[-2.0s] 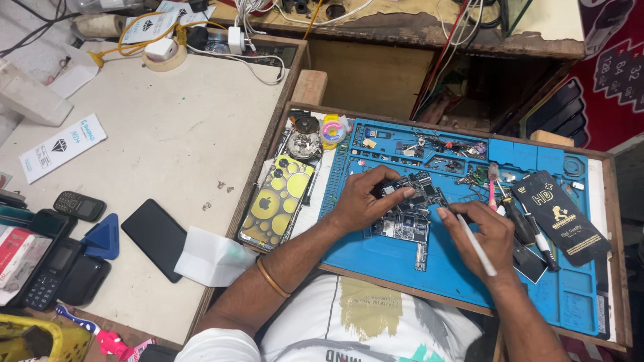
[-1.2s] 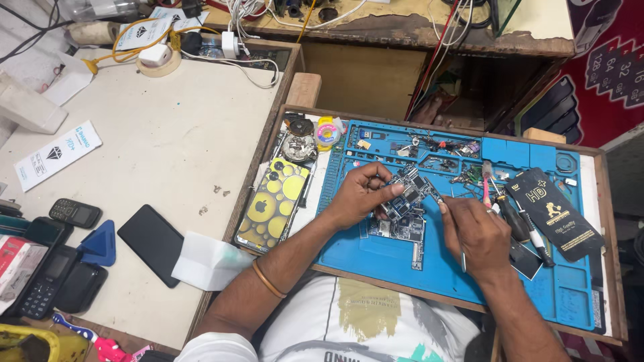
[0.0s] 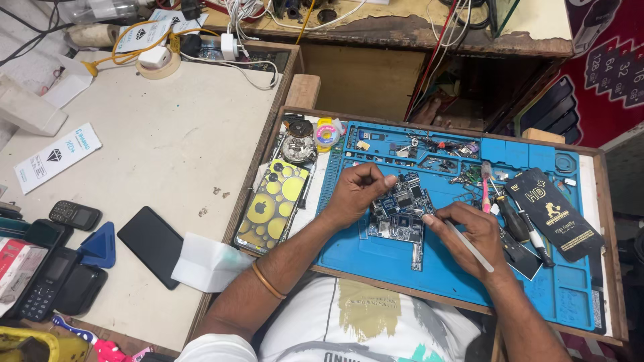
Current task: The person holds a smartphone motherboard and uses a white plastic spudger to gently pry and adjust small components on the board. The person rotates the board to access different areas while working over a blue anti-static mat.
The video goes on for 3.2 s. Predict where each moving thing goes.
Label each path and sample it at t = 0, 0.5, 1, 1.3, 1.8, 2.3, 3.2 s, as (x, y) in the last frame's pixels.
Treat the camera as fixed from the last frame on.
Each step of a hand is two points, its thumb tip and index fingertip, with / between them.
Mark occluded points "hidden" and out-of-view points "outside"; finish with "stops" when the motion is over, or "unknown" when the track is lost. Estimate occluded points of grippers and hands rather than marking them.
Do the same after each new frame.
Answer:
blue smartphone motherboard: (401, 198) (404, 194) (409, 196) (409, 196) (410, 200) (404, 208) (402, 232)
left hand: (391, 181)/(379, 193) (380, 169)/(384, 184) (392, 183)/(390, 192) (391, 181)/(388, 193) (390, 185)/(387, 197) (381, 207)/(412, 197) (378, 264)/(415, 223)
right hand: (428, 221)/(435, 221) (432, 218)/(437, 217) (447, 204)/(451, 205) (445, 205)/(450, 202) (444, 206)/(449, 202) (438, 213)/(441, 205) (433, 221)/(437, 216)

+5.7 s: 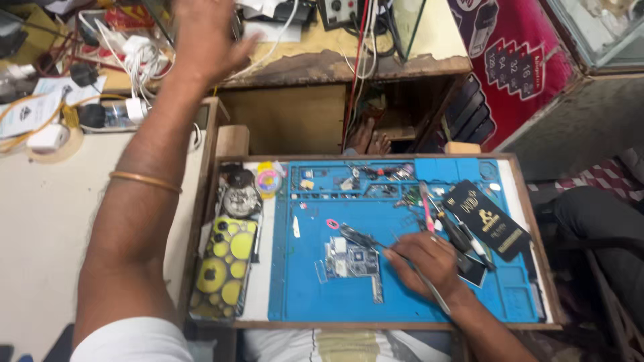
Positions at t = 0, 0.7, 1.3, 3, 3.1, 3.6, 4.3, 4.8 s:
blue smartphone motherboard: (360, 239) (348, 205) (395, 195) (401, 196) (410, 186) (423, 179) (394, 177) (391, 178)
white spudger: (425, 282) (422, 234) (466, 239) (487, 240) (498, 237) (506, 235) (452, 241) (449, 240)
right hand: (389, 254)/(395, 251) (382, 210)/(387, 211) (435, 208)/(439, 208) (449, 204)/(440, 210) (461, 199)/(449, 206) (476, 193)/(459, 201) (422, 212)/(430, 211) (421, 213)/(435, 206)

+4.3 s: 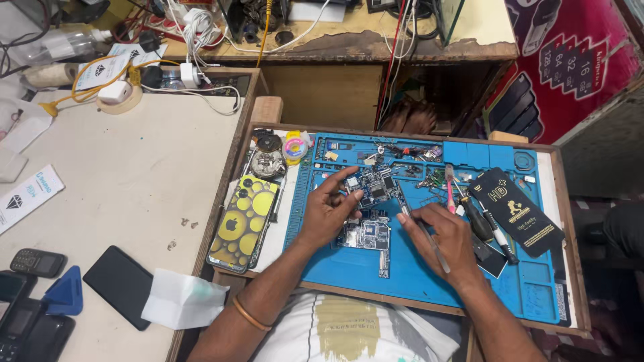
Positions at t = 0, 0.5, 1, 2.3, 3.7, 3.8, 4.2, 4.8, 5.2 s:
left hand: (360, 195)/(356, 167) (373, 213)/(355, 170) (371, 210)/(347, 174) (379, 221)/(352, 195) (374, 218)/(355, 187) (374, 218)/(356, 187) (372, 219)/(356, 173) (371, 218)/(364, 178) (367, 210)/(364, 178)
right hand: (402, 219)/(411, 218) (402, 220)/(415, 212) (408, 214)/(417, 205) (418, 214)/(428, 202) (415, 217)/(420, 204) (414, 217)/(420, 203) (407, 221)/(415, 211) (415, 212)/(421, 211) (415, 213)/(421, 211)

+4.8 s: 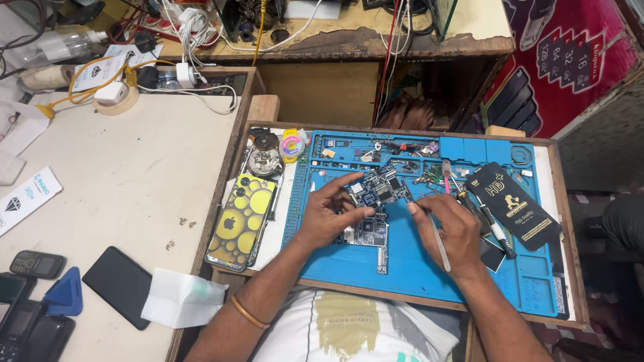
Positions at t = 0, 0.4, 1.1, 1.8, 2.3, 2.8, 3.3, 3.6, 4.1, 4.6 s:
blue smartphone motherboard: (378, 188) (379, 188) (375, 189) (371, 191) (368, 199) (367, 198) (371, 200) (371, 201) (364, 196) (359, 189)
white spudger: (439, 241) (438, 244) (435, 245) (433, 245) (428, 251) (424, 247) (424, 248) (424, 248) (420, 241) (427, 236)
left hand: (369, 213)/(362, 174) (365, 206)/(362, 174) (363, 205)/(359, 170) (370, 218)/(353, 174) (375, 225)/(354, 181) (377, 225)/(356, 182) (377, 228)/(358, 184) (377, 228)/(358, 184) (375, 222)/(352, 179) (370, 213)/(341, 174)
right hand: (412, 207)/(419, 205) (412, 208)/(419, 206) (408, 211)/(413, 207) (406, 213)/(410, 209) (402, 218)/(406, 213) (402, 220)/(406, 213) (401, 221)/(406, 214) (401, 221)/(405, 212) (402, 220)/(404, 209) (411, 215)/(413, 203)

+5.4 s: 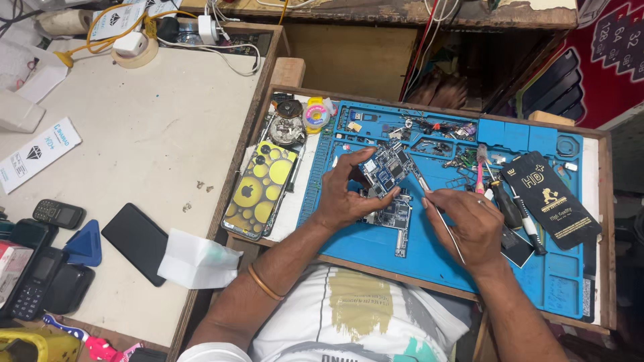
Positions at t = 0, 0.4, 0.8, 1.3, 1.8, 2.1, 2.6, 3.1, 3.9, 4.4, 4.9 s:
blue smartphone motherboard: (386, 168) (380, 159) (394, 163) (400, 167) (406, 168) (405, 169) (405, 170) (403, 175) stops
white spudger: (449, 231) (455, 229) (456, 223) (462, 226) (477, 225) stops
left hand: (394, 194)/(371, 152) (389, 187)/(364, 144) (394, 198)/(377, 142) (397, 202)/(383, 146) (398, 203)/(379, 148) (397, 202)/(379, 151) (398, 202)/(381, 151) (400, 206)/(387, 151) stops

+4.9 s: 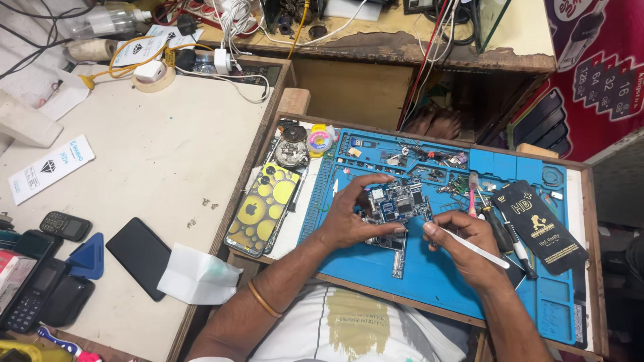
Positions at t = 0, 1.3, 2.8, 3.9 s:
blue smartphone motherboard: (397, 201) (403, 197) (410, 236) (388, 224)
white spudger: (473, 247) (481, 250) (487, 299) (452, 276)
left hand: (396, 232)/(387, 180) (396, 227)/(380, 178) (394, 262)/(394, 210) (382, 253)/(372, 202)
right hand: (429, 230)/(427, 230) (432, 227)/(429, 230) (444, 254)/(430, 258) (415, 238)/(402, 247)

